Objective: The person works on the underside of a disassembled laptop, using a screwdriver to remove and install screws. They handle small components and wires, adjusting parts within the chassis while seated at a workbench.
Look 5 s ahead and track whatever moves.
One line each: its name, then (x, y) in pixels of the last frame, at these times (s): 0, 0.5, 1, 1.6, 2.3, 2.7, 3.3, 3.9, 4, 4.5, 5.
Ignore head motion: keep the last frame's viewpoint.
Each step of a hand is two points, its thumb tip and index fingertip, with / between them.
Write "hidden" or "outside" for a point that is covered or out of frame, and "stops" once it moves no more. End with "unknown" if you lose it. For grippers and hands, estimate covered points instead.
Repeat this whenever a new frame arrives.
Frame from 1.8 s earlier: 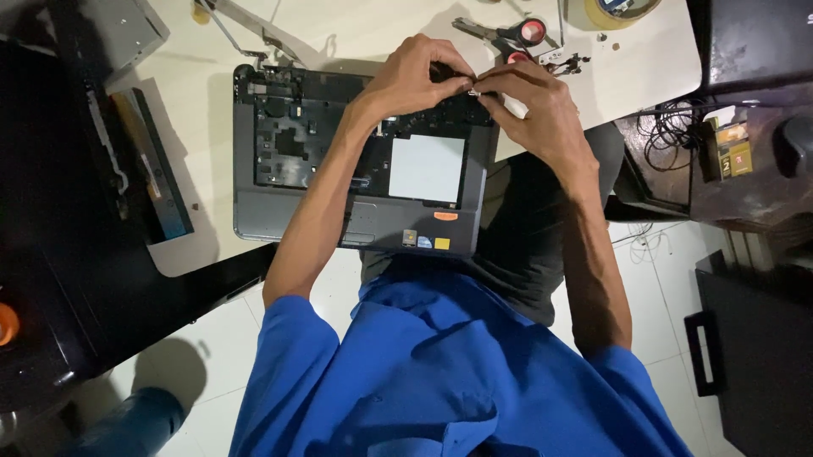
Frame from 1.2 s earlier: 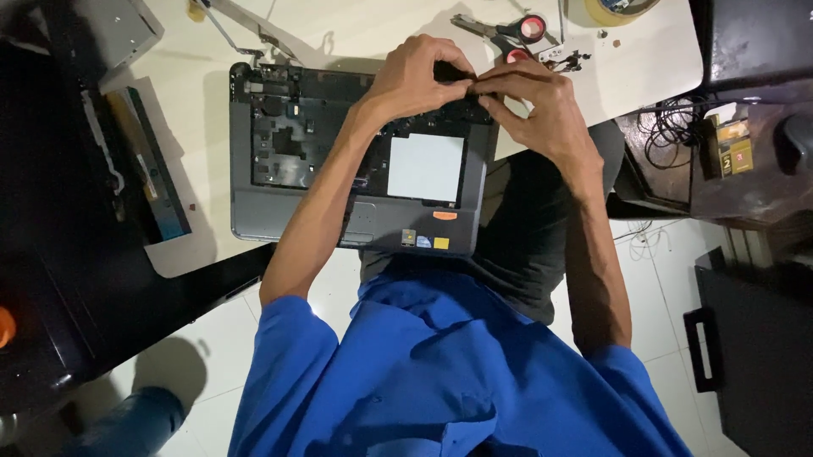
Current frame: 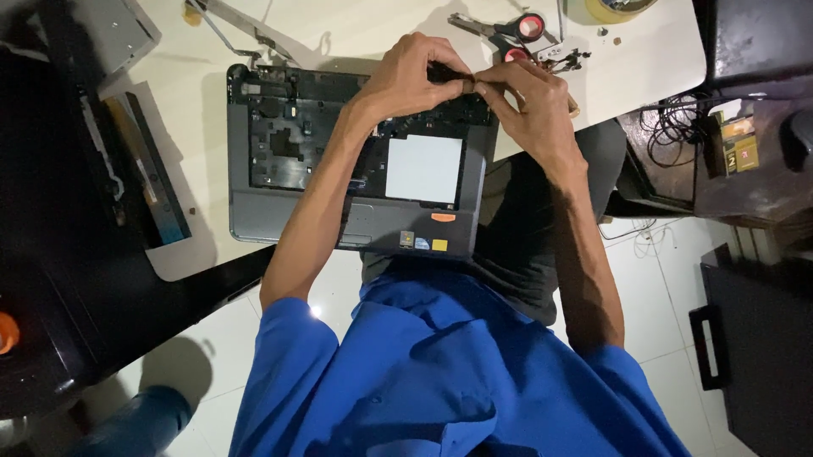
small silver metal bracket: (473, 83) (472, 81) (470, 82) (473, 82) (476, 82) (478, 83) (479, 81) (482, 69) (478, 66) (515, 124) hidden
left hand: (467, 83)/(470, 80) (467, 82)/(469, 80) (462, 76)/(470, 77) (471, 84)/(472, 79) (468, 83)/(468, 78) (471, 83)/(466, 83) (473, 76)/(470, 74) (479, 74)/(476, 77) (477, 65)/(480, 61) (278, 108)/(285, 97) (247, 121)/(233, 121)
right hand: (480, 85)/(477, 78) (478, 87)/(478, 77) (480, 87)/(478, 80) (480, 89)/(478, 81) (492, 85)/(479, 75) (509, 79)/(493, 65) (490, 95)/(491, 69) (478, 85)/(483, 75) (478, 82)/(478, 74) (540, 116)/(522, 108) (469, 144)/(488, 136)

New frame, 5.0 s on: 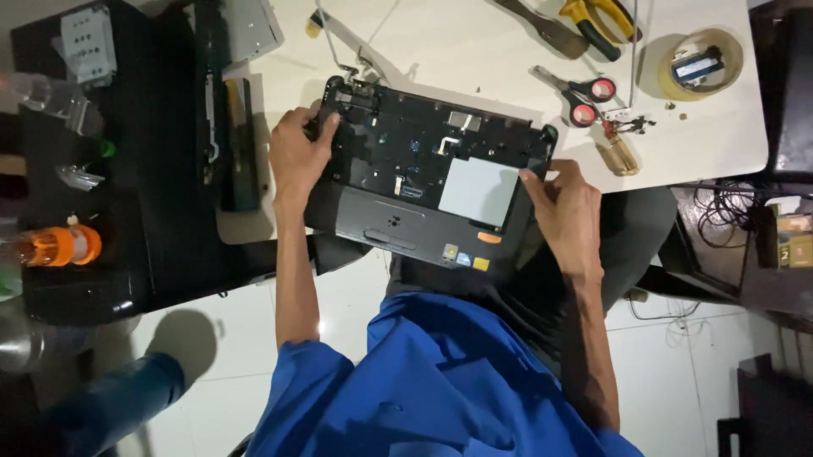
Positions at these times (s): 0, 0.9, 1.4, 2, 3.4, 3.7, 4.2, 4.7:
screwdriver with amber handle: (616, 149) (616, 149) (616, 149) (616, 149) (333, 99) (323, 103) (343, 95) (533, 142)
metal hinge with long thin arm: (346, 69) (346, 69) (346, 69) (316, 124) (293, 135) (283, 137) stops
small silver metal bracket: hidden hidden (453, 61) (444, 80) stops
left hand: (335, 117)/(321, 116) (321, 145)/(311, 148) (311, 128)/(317, 126) (314, 130)/(316, 130) (297, 152)/(304, 153) (316, 150)/(321, 142) (335, 139)/(339, 140) (544, 128)/(539, 132)
right hand: (526, 175)/(544, 173) (534, 66)/(519, 70) (447, 67)/(439, 60) (641, 74)/(635, 72) (322, 113)/(315, 91) (312, 118)/(312, 99) (328, 109)/(330, 95) (532, 143)/(522, 125)

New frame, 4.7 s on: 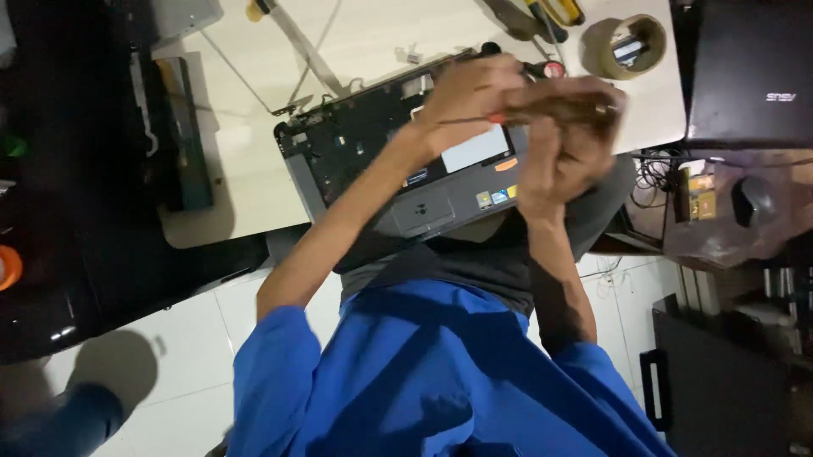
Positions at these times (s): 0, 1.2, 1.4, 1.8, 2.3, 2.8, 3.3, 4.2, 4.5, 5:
screwdriver with amber handle: (540, 113) (330, 75) (310, 83) (314, 85) (312, 88) (312, 86) (321, 78) (306, 104) (308, 109) (395, 78)
metal hinge with long thin arm: (280, 110) (245, 139) (255, 132) (241, 135) (260, 124) (252, 121) (256, 122) (246, 122) (232, 126) (239, 129)
left hand: (521, 103)/(515, 107) (272, 129)/(283, 148) (262, 133)/(264, 115) (284, 131)/(292, 129) (280, 116)/(273, 100) (270, 113)/(272, 102) (266, 108)/(272, 98) (257, 97)/(264, 90) (251, 102)/(253, 87) (276, 104)/(282, 92)
right hand: (543, 113)/(531, 96) (313, 86)/(314, 64) (299, 100)/(291, 78) (304, 105)/(298, 82) (302, 105)/(297, 85) (302, 104)/(292, 80) (312, 89)/(304, 60) (280, 125)/(285, 112) (290, 121)/(289, 108) (379, 87)/(376, 73)

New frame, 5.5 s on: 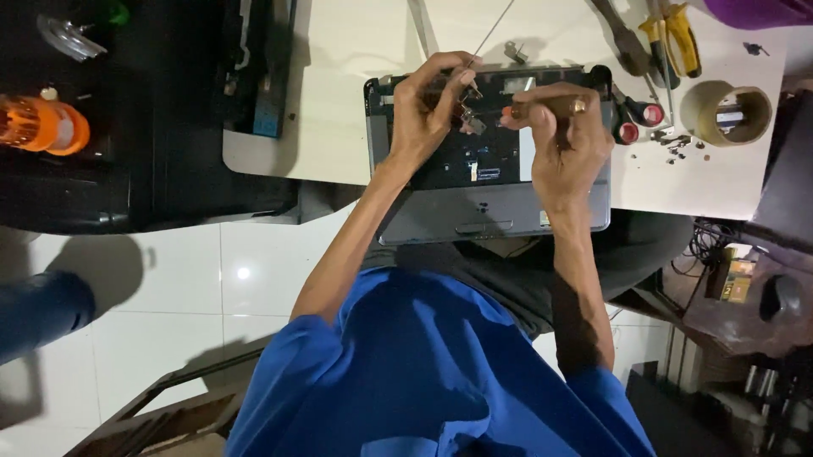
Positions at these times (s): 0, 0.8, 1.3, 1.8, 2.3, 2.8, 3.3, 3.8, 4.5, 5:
screwdriver with amber handle: (540, 109) (541, 112) (541, 114) (539, 118) (561, 174) (569, 192) (562, 171) (579, 171) (684, 168) (697, 166)
metal hinge with long thin arm: (469, 84) (478, 91) (482, 92) (483, 94) (502, 121) (536, 131) (537, 126) (540, 105) (636, 99) (662, 100)
left hand: (467, 74)/(475, 72) (476, 80)/(485, 74) (480, 82)/(489, 79) (482, 85)/(488, 79) (499, 142)/(515, 119) (533, 143)/(541, 122) (531, 130)/(538, 120) (544, 112)/(546, 120) (665, 113)/(666, 110) (672, 116)/(675, 105)
right hand: (541, 112)/(536, 96) (538, 113)/(539, 98) (541, 112)/(539, 102) (538, 112)/(533, 106) (531, 174)/(544, 161) (554, 185)/(556, 187) (549, 178)/(553, 163) (565, 162)/(563, 153) (661, 167)/(680, 155) (680, 167)/(696, 155)

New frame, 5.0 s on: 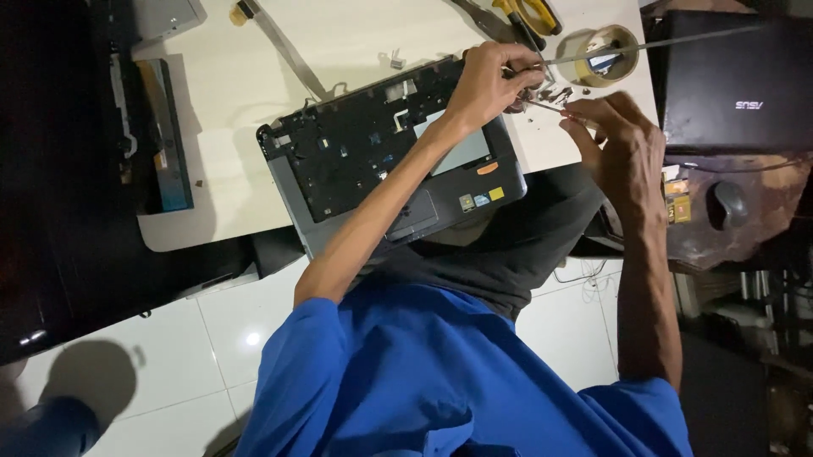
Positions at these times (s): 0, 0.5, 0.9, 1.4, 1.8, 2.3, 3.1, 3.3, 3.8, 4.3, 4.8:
screwdriver with amber handle: (577, 117) (577, 110) (578, 111) (586, 116) (587, 114) (567, 109) (558, 111) (558, 117) (610, 127) (610, 116) (605, 115)
metal hinge with long thin arm: (531, 67) (537, 65) (542, 66) (546, 67) (546, 66) (528, 69) (544, 77) (548, 78) (553, 79) (548, 78) (545, 78)
left hand: (544, 78)/(543, 68) (547, 73)/(547, 65) (553, 74)/(552, 66) (558, 71)/(557, 64) (558, 72)/(559, 64) (540, 73)/(543, 73) (545, 82)/(542, 84) (548, 87)/(546, 85) (553, 89)/(555, 81) (550, 88)/(548, 78) (548, 90)/(547, 79)
right hand: (564, 123)/(571, 108) (567, 112)/(574, 97) (573, 112)/(577, 108) (576, 117)/(578, 109) (568, 105)/(565, 105) (543, 106)/(540, 106) (543, 114)/(553, 128) (544, 121)/(551, 121) (599, 132)/(592, 116) (599, 119)/(594, 108) (596, 120)/(589, 108)

